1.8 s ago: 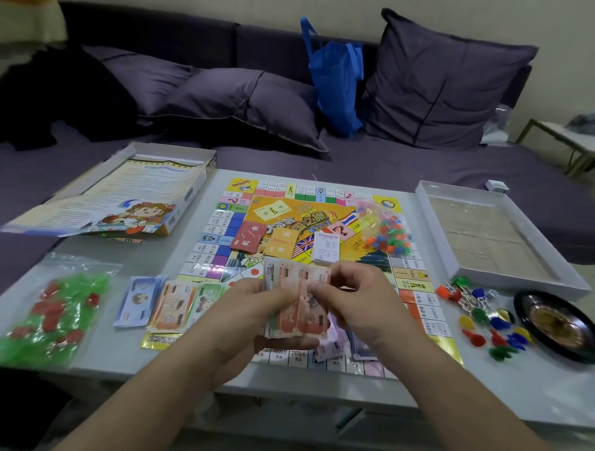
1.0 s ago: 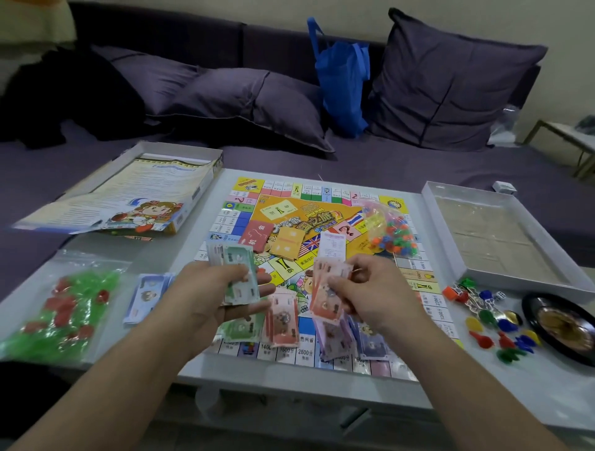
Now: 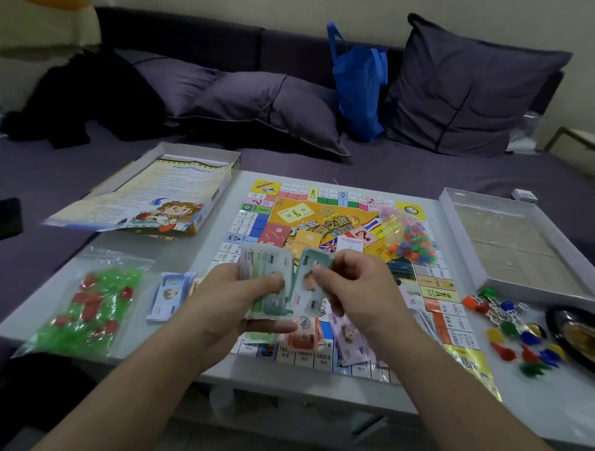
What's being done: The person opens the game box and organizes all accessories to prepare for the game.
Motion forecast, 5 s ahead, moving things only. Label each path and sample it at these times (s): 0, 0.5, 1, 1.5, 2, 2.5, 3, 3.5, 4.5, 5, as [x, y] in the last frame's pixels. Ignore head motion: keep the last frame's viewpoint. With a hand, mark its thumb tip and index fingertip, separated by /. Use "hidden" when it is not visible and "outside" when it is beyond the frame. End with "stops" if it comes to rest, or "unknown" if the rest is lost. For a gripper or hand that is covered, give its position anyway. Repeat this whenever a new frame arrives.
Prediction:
mixed stack of play money: [267, 280] [247, 263] [268, 276] [268, 277] [271, 279] [253, 267] [248, 261] [246, 259] [232, 250] [227, 252]
few teal play bills: [310, 283] [341, 264] [310, 284] [312, 283] [307, 287] [279, 267] [274, 261] [272, 258] [258, 250] [252, 250]
left hand: [281, 283]/[283, 281] [265, 267]/[262, 262] [292, 282]/[286, 276] [288, 274]/[289, 272] [294, 294]/[286, 282] [267, 276]/[258, 268] [263, 272]/[255, 262] [262, 268]/[254, 259] [250, 259]/[242, 252] [242, 260]/[233, 252]
right hand: [317, 270]/[322, 281] [350, 255]/[353, 265] [314, 270]/[319, 281] [318, 271]/[320, 277] [318, 272]/[317, 281] [291, 352]/[297, 309] [300, 349]/[298, 292] [297, 350]/[282, 306] [297, 351]/[288, 325] [291, 321]/[285, 295]

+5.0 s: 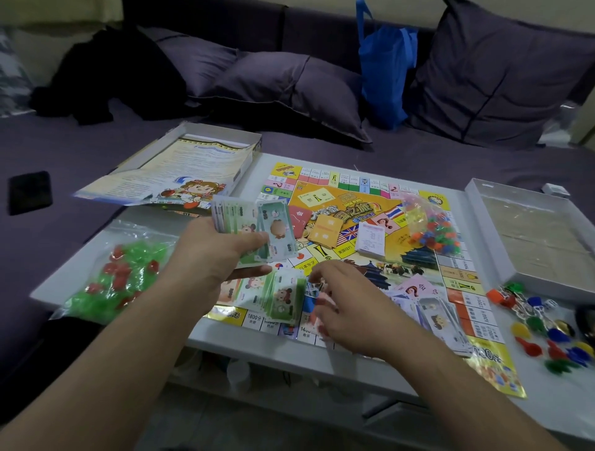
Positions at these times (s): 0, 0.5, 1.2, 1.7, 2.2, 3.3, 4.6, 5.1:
mixed stack of play money: [253, 230] [248, 225] [246, 224] [244, 224] [245, 227] [252, 239] [252, 237] [262, 248]
bunch of green play money: [284, 297] [273, 303] [279, 304] [274, 315] [278, 315] [319, 258] [315, 236] [303, 236]
few teal play bills: [278, 230] [273, 226] [272, 226] [270, 227] [270, 228] [276, 242] [275, 241] [284, 242]
left hand: [268, 239]/[258, 230] [263, 234]/[254, 226] [262, 234]/[252, 227] [260, 233]/[250, 226] [261, 237]/[251, 227] [265, 249]/[261, 235] [262, 249]/[262, 236] [287, 260]/[285, 249]
right hand: [313, 302]/[308, 276] [284, 330]/[278, 310] [300, 313]/[297, 302] [276, 331]/[284, 283] [279, 337]/[292, 280] [330, 274]/[331, 256] [315, 259]/[303, 238] [310, 249]/[308, 239]

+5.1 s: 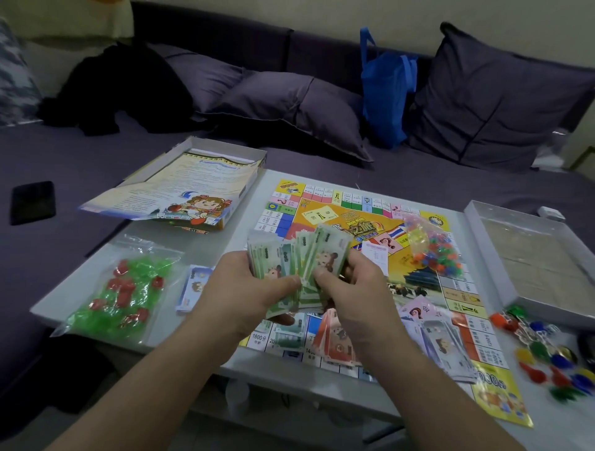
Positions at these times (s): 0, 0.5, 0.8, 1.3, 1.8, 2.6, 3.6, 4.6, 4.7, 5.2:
mixed stack of play money: [271, 268] [284, 271] [282, 269] [252, 252] [225, 240] [217, 232] [230, 236] [232, 262] [233, 265] [272, 274]
bunch of green play money: [322, 263] [336, 265] [336, 266] [333, 270] [260, 300] [246, 299] [254, 307] [258, 320] stops
few teal play bills: [293, 263] [307, 264] [303, 265] [278, 258] [242, 243] [225, 232] [245, 238] [315, 284] [300, 302] [299, 329]
left hand: [296, 281]/[294, 270] [310, 277]/[312, 267] [306, 277]/[305, 265] [264, 261]/[263, 256] [239, 243]/[235, 236] [233, 234]/[226, 228] [245, 238]/[240, 233] [261, 262]/[255, 262] [258, 262]/[256, 265] [285, 283]/[291, 278]
right hand: [318, 270]/[317, 259] [330, 278]/[319, 261] [331, 279]/[321, 262] [334, 280]/[328, 264] [262, 324]/[278, 257] [248, 301]/[262, 282] [257, 326]/[258, 281] [312, 277]/[318, 272] [299, 294]/[314, 280] [306, 273]/[305, 278]

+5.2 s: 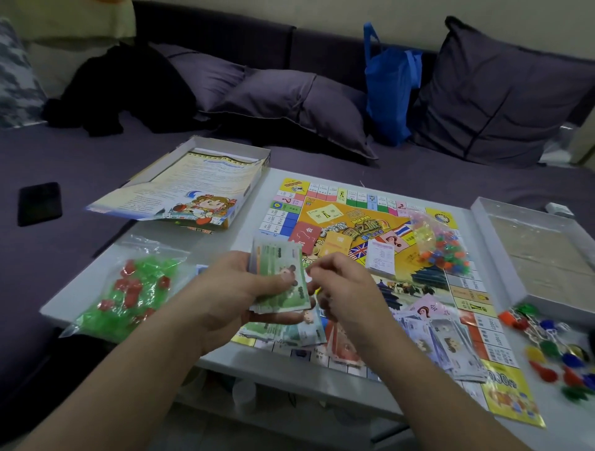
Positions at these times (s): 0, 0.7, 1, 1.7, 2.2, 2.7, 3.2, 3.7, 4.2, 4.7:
mixed stack of play money: [279, 273] [290, 276] [282, 277] [230, 249] [252, 257] [282, 274] [256, 271] [269, 271] [226, 249] [233, 250]
few green play bills: hidden [324, 279] [319, 281] [275, 303] [263, 322] [263, 322] [263, 322] [263, 322] [263, 322] hidden
few teal play bills: hidden hidden hidden hidden hidden [316, 279] [326, 289] [307, 324] stops
green play bill: hidden hidden hidden hidden hidden hidden hidden [281, 276] [301, 276] [261, 320]
left hand: [292, 282]/[298, 277] [302, 275]/[306, 271] [296, 277]/[302, 267] [241, 253]/[242, 248] [269, 261]/[269, 254] [295, 276]/[301, 270] [268, 265]/[271, 265] [287, 274]/[284, 271] [235, 254]/[238, 253] [248, 254]/[246, 251]
right hand: [313, 272]/[312, 278] [320, 271]/[318, 270] [318, 273]/[312, 268] [279, 292]/[287, 271] [296, 276]/[288, 268] [319, 267]/[320, 270] [332, 277]/[335, 274] [320, 281]/[322, 286] [310, 272]/[312, 287] [281, 284]/[286, 296]

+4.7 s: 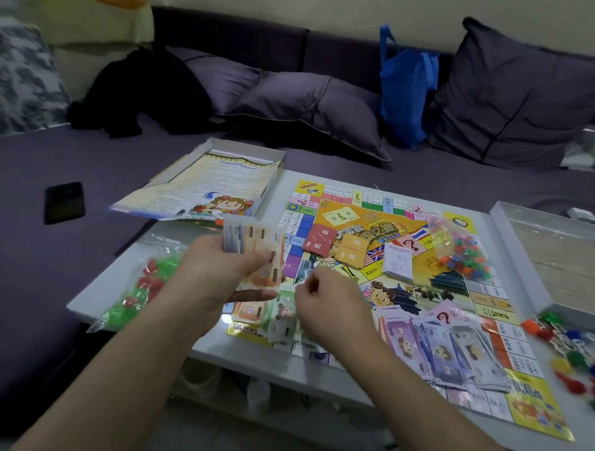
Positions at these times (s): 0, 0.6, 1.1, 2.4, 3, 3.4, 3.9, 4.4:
mixed stack of play money: [254, 251] [277, 263] [216, 237] [282, 259] [206, 229] [220, 227] [302, 257] [366, 271]
few orange play bills: hidden [309, 269] [285, 282] [257, 303] stops
few blue play bills: hidden hidden hidden [322, 262] [264, 270] [218, 297] [227, 285] [227, 285]
gray play bill: hidden hidden hidden hidden hidden [229, 227] [318, 257] [417, 278]
left hand: [269, 256]/[267, 253] [292, 274]/[294, 263] [232, 239]/[228, 233] [295, 259]/[302, 260] [217, 229]/[220, 225] [236, 225]/[235, 223] [322, 264]/[320, 258] [379, 277]/[378, 273]
right hand: [300, 286]/[305, 298] [313, 263]/[308, 264] [285, 275]/[296, 261] [319, 253]/[312, 246] [266, 266]/[263, 240] [225, 269]/[232, 250] [330, 260]/[332, 272] [415, 277]/[420, 289]

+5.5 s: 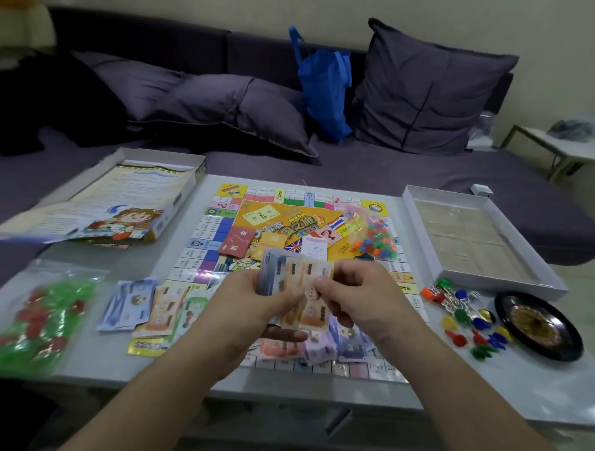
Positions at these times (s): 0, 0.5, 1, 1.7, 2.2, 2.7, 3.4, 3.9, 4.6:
mixed stack of play money: [285, 286] [190, 273] [98, 262] [104, 264] [105, 256] [157, 268] [184, 273] [175, 275] [76, 254]
few orange play bills: [308, 292] [184, 282] [104, 303] [89, 309] [88, 322] [88, 322] hidden hidden hidden
few blue play bills: hidden hidden hidden hidden hidden hidden [215, 277] [198, 277] [125, 301]
left hand: [298, 293]/[302, 289] [201, 273]/[204, 275] [111, 270]/[114, 276] [114, 272]/[115, 280] [113, 264]/[123, 272] [161, 276]/[173, 273] [195, 270]/[205, 268] [181, 276]/[194, 278] [82, 251]/[99, 258]
right hand: [317, 280]/[322, 292] [241, 273]/[248, 280] [173, 285]/[180, 269] [152, 291]/[163, 279] [154, 298]/[171, 272] [170, 257]/[177, 268] [217, 261]/[215, 266] [197, 266]/[201, 274] [130, 281]/[131, 261]

